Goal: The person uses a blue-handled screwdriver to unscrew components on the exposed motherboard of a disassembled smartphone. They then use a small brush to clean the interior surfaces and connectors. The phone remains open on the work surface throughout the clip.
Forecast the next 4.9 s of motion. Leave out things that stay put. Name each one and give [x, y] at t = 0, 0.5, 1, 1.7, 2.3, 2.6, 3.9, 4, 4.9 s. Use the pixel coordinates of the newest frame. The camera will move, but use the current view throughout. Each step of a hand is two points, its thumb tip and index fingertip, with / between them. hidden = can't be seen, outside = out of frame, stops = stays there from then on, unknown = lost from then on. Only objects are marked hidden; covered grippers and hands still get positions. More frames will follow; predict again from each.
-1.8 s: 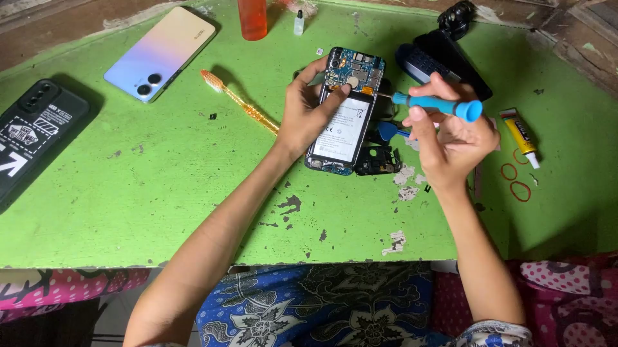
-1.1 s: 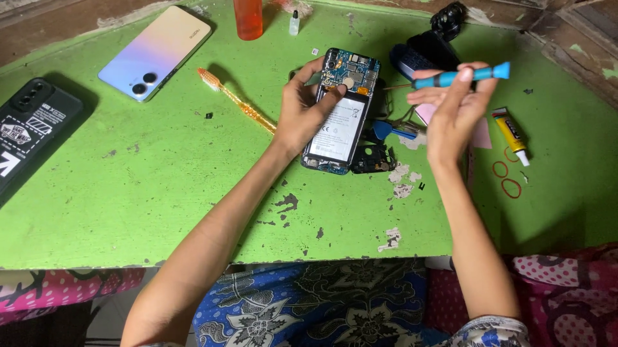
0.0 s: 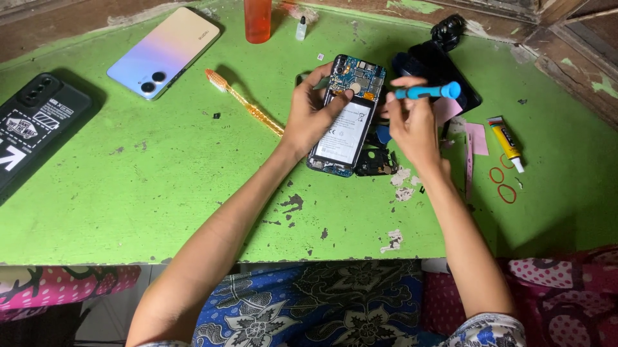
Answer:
blue-handled screwdriver: [421, 93] [425, 79] [471, 77] [481, 75] [461, 75] [440, 80] [427, 89] [426, 83] [416, 97]
disassembled smartphone with exposed motherboard and battery: [347, 116] [347, 116] [348, 119] [348, 133] [338, 141] stops
left hand: [353, 98]/[339, 64] [353, 95]/[342, 63] [356, 101]/[351, 69] [361, 112]/[355, 78] [356, 124]/[358, 89] stops
right hand: [389, 97]/[394, 85] [387, 98]/[386, 98] [423, 75]/[445, 68] [458, 63]/[466, 41] [443, 77]/[460, 69] [420, 87]/[436, 77] [410, 92]/[422, 67] [419, 88]/[436, 51] [407, 99]/[422, 72]

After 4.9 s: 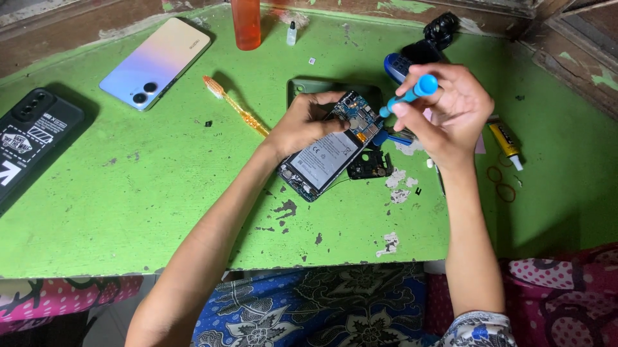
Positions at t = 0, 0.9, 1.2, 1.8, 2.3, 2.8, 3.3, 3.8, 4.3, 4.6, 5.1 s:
blue-handled screwdriver: [406, 99] [418, 101] [411, 100] [418, 94] [413, 92] [399, 96] [433, 70] [429, 63] [424, 65] [417, 69] [406, 70]
right hand: [397, 102]/[411, 74] [401, 100]/[425, 89] [406, 100]/[420, 76] [408, 90]/[421, 67] [403, 96]/[418, 68] [379, 106]/[395, 88] [418, 75]/[426, 60] [421, 63]/[427, 55] [402, 73]/[399, 73] [399, 76]/[395, 77] [384, 83]/[384, 83]

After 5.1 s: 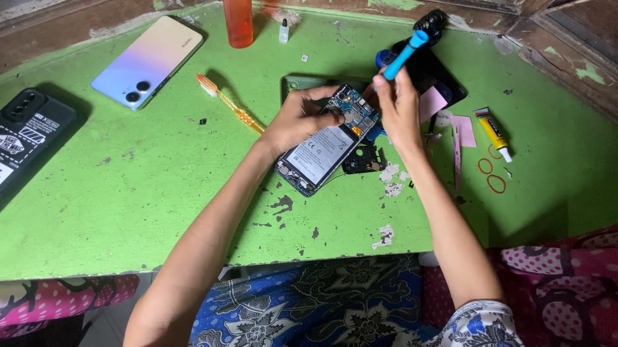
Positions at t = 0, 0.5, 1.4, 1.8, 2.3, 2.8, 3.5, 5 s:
blue-handled screwdriver: [398, 64] [392, 63] [414, 67] [422, 65] [407, 71] [399, 71] [394, 79] [391, 72]
right hand: [377, 77]/[376, 77] [371, 80]/[377, 84] [383, 75]/[400, 48] [393, 70]/[409, 45] [378, 80]/[392, 51] [370, 83]/[404, 46] [371, 90]/[384, 72] [379, 84]/[394, 46]

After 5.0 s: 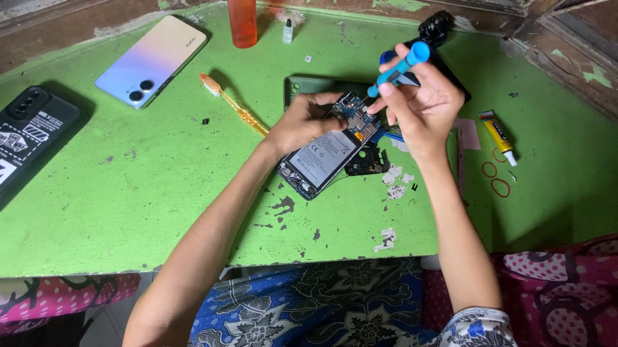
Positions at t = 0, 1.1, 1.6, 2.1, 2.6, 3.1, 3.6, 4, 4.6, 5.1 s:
blue-handled screwdriver: [395, 73] [393, 74] [441, 54] [424, 60] [410, 65] [394, 71] [419, 70] [397, 86] [391, 90] [404, 83]
disassembled smartphone with exposed motherboard and battery: [330, 146] [331, 145] [330, 145] [322, 129] [325, 138] [327, 140] stops
left hand: [347, 127]/[347, 96] [348, 127]/[349, 96] [348, 126]/[345, 93] [336, 109]/[338, 81] [344, 117]/[350, 89] [344, 119]/[349, 90] [345, 126]/[346, 93] [351, 127]/[354, 97] [352, 126]/[356, 96] [347, 128]/[349, 95]
right hand: [383, 85]/[399, 48] [380, 87]/[384, 71] [435, 54]/[435, 48] [390, 72]/[395, 72] [379, 82]/[384, 78] [359, 88]/[367, 86] [381, 78]/[399, 52] [360, 94]/[374, 69] [356, 97]/[370, 71] [375, 84]/[394, 53]

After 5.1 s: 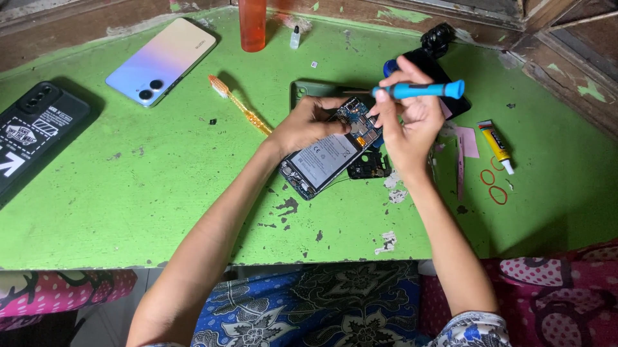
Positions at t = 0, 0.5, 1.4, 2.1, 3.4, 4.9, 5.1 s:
blue-handled screwdriver: [408, 91] [409, 94] [394, 99] [386, 101] [387, 97] [388, 96] [384, 99]
right hand: [380, 91]/[399, 62] [402, 94]/[407, 65] [387, 100]/[393, 74] [377, 104]/[392, 96] [380, 98]/[385, 80] [372, 101]/[392, 75] [373, 99]/[390, 74]

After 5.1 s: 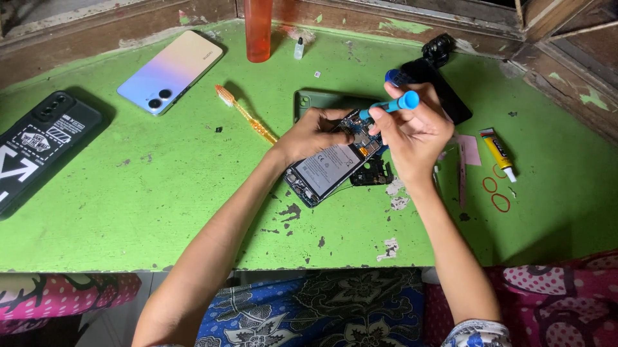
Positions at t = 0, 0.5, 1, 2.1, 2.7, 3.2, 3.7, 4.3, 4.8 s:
blue-handled screwdriver: [384, 108] [372, 110] [386, 99] [400, 89] [402, 80] [422, 107] [426, 121] [388, 135] [382, 138]
disassembled smartphone with exposed motherboard and battery: [335, 157] [334, 158] [336, 157] [332, 157] [346, 157] [338, 144] [340, 138] stops
left hand: [358, 141]/[361, 117] [358, 143]/[364, 117] [356, 142]/[362, 117] [349, 142]/[354, 111] [366, 142]/[372, 108] [352, 128]/[346, 88] [343, 123]/[335, 92] stops
right hand: [374, 108]/[390, 84] [361, 115]/[374, 99] [376, 106]/[379, 89] [393, 98]/[395, 87] [391, 93]/[399, 82] [411, 111]/[427, 96] [412, 122]/[435, 112] [370, 135]/[390, 129] [364, 137]/[383, 130]

